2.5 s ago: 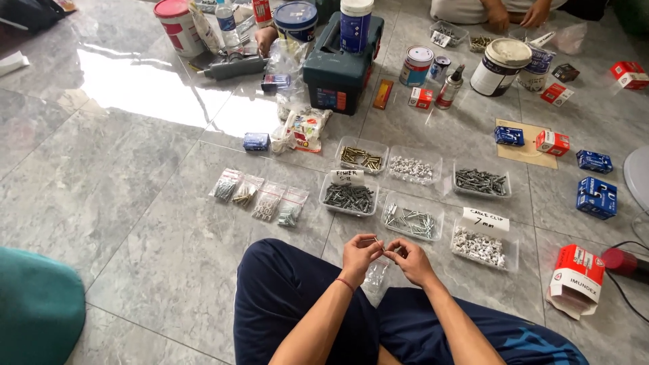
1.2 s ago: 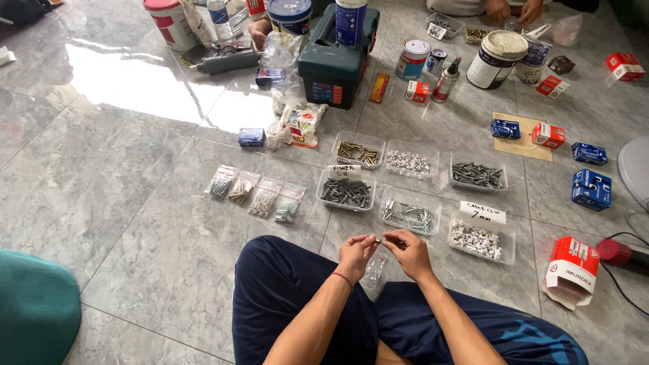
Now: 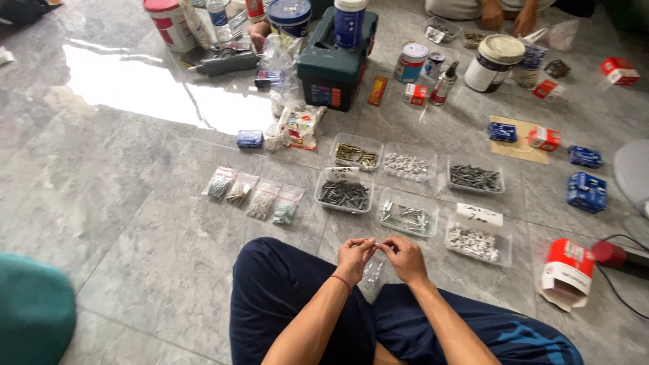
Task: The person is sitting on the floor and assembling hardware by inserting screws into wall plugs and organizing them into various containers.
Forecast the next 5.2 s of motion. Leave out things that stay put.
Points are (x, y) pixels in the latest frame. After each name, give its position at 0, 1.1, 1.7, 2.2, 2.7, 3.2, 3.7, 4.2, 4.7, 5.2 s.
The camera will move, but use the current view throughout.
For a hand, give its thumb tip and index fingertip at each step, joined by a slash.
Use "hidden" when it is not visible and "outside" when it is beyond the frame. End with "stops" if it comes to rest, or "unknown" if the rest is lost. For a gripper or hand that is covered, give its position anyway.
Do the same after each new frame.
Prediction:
brass sleeve anchor bolt: (373, 244) (374, 247) (371, 246) (373, 247) (376, 248) (383, 253) (396, 259) (399, 257) (387, 251) (385, 253)
left hand: (372, 237)/(363, 239) (375, 241)/(367, 241) (372, 243)/(367, 242) (374, 246)/(368, 245) (377, 245)/(372, 244) (382, 251)/(381, 247) (383, 264)/(386, 262) (379, 268)/(384, 265) (382, 245)/(383, 250) (382, 245)/(385, 250)
right hand: (376, 245)/(381, 246) (380, 247)/(385, 261) (398, 306)/(400, 302) (395, 296)/(395, 291) (383, 254)/(387, 267) (391, 255)/(391, 268) (401, 260)/(406, 265) (399, 261)/(410, 262) (389, 251)/(394, 256) (386, 255)/(390, 261)

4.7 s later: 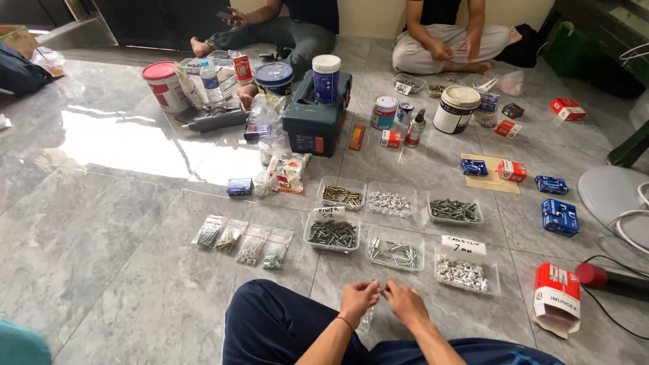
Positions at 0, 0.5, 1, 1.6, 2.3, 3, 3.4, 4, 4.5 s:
small clear zip bag: (367, 317) (367, 317) (362, 306) (358, 295) hidden hidden hidden hidden (369, 307)
brass sleeve anchor bolt: (381, 289) (379, 291) (392, 293) (390, 292) (389, 306) stops
brass anchor bolt with sleeve: hidden hidden hidden hidden hidden hidden hidden (337, 181) (352, 224)
left hand: (376, 284)/(377, 289) (375, 284)/(378, 289) (376, 303)/(382, 300) (377, 319)/(380, 315) (382, 312)/(384, 311) (384, 308)/(390, 308) (382, 303)/(389, 305) (380, 295)/(388, 294) (343, 223)/(354, 221)
right hand: (383, 289)/(388, 294) (381, 294)/(385, 300) (398, 299)/(404, 299) (395, 298)/(404, 294) (361, 200)/(360, 201) (348, 199)/(351, 202) (335, 200)/(335, 201) (335, 186)/(335, 182) (358, 224)/(357, 217)

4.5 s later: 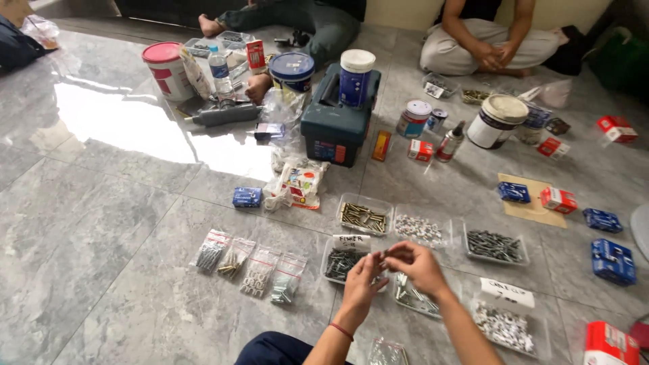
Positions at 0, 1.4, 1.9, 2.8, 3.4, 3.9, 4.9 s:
brass anchor bolt with sleeve: (381, 260) (377, 258) (365, 249) (343, 233) (345, 229) (347, 231) (348, 234)
left hand: (371, 258)/(382, 254) (377, 250)/(381, 247) (360, 238)/(369, 233) (327, 224)/(344, 217) (334, 222)/(345, 216) (331, 223)/(347, 217) (333, 225)/(349, 219)
right hand: (388, 261)/(387, 251) (372, 214)/(367, 208) (377, 214)/(369, 208) (378, 212)/(372, 211) (377, 213)/(375, 217) (376, 212)/(374, 209) (364, 213)/(363, 210)

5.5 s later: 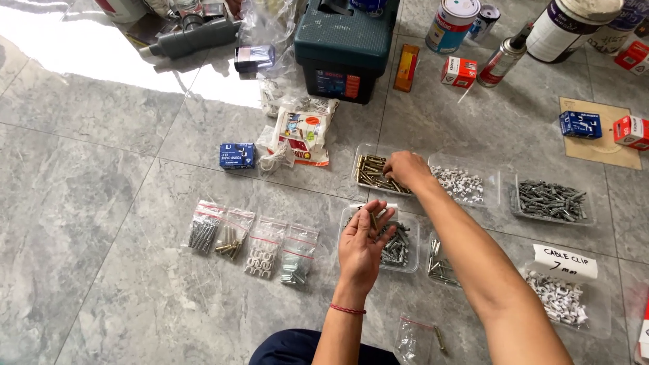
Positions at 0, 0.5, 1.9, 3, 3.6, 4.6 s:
brass anchor bolt with sleeve: (373, 224) (373, 225) (372, 227) (414, 357) outside outside
left hand: (362, 213)/(376, 202) (369, 217)/(378, 204) (360, 215)/(371, 205) (410, 357)/(417, 331) (405, 363)/(413, 342) outside/(438, 353)
right hand: (389, 175)/(386, 175) (390, 176)/(388, 178) (411, 195)/(414, 192) (463, 354)/(459, 345) (468, 332)/(464, 326) outside

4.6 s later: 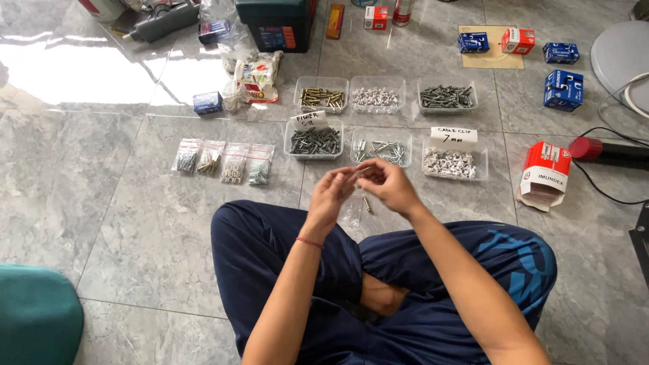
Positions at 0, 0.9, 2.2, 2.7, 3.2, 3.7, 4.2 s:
brass anchor bolt with sleeve: (357, 173) (392, 165) (403, 166) (423, 156) (407, 162) (368, 173) (331, 180)
left hand: (339, 174)/(347, 167) (362, 158)/(355, 147) (393, 168)/(393, 159) (324, 348)/outside unknown
right hand: (358, 183)/(358, 167) (409, 171)/(413, 160) (398, 174)/(409, 167) (420, 170)/(432, 162) (405, 174)/(415, 166) (360, 180)/(366, 171) (403, 201)/(402, 193)

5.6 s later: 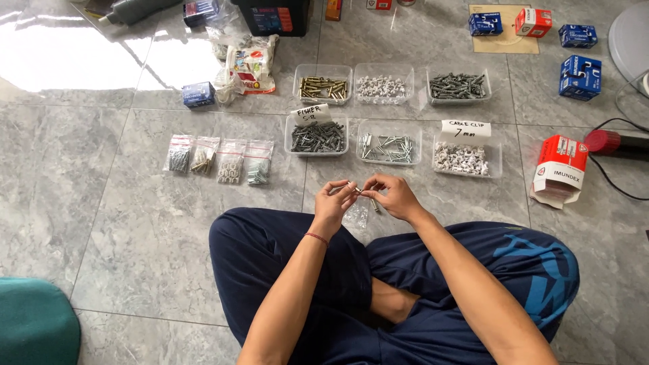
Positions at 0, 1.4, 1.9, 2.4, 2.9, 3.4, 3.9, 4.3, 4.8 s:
brass anchor bolt with sleeve: (355, 190) (334, 178) (346, 181) stops
small metal nut: hidden hidden (375, 182) (365, 177) (359, 181) stops
left hand: (352, 182)/(346, 181) (331, 174)/(330, 175) (339, 176)/(335, 178) (347, 175)/(340, 179) stops
right hand: (361, 194)/(364, 190) (399, 204)/(404, 199) (378, 186)/(376, 183) (363, 181)/(363, 173) (357, 183)/(357, 178) (355, 188)/(356, 182) stops

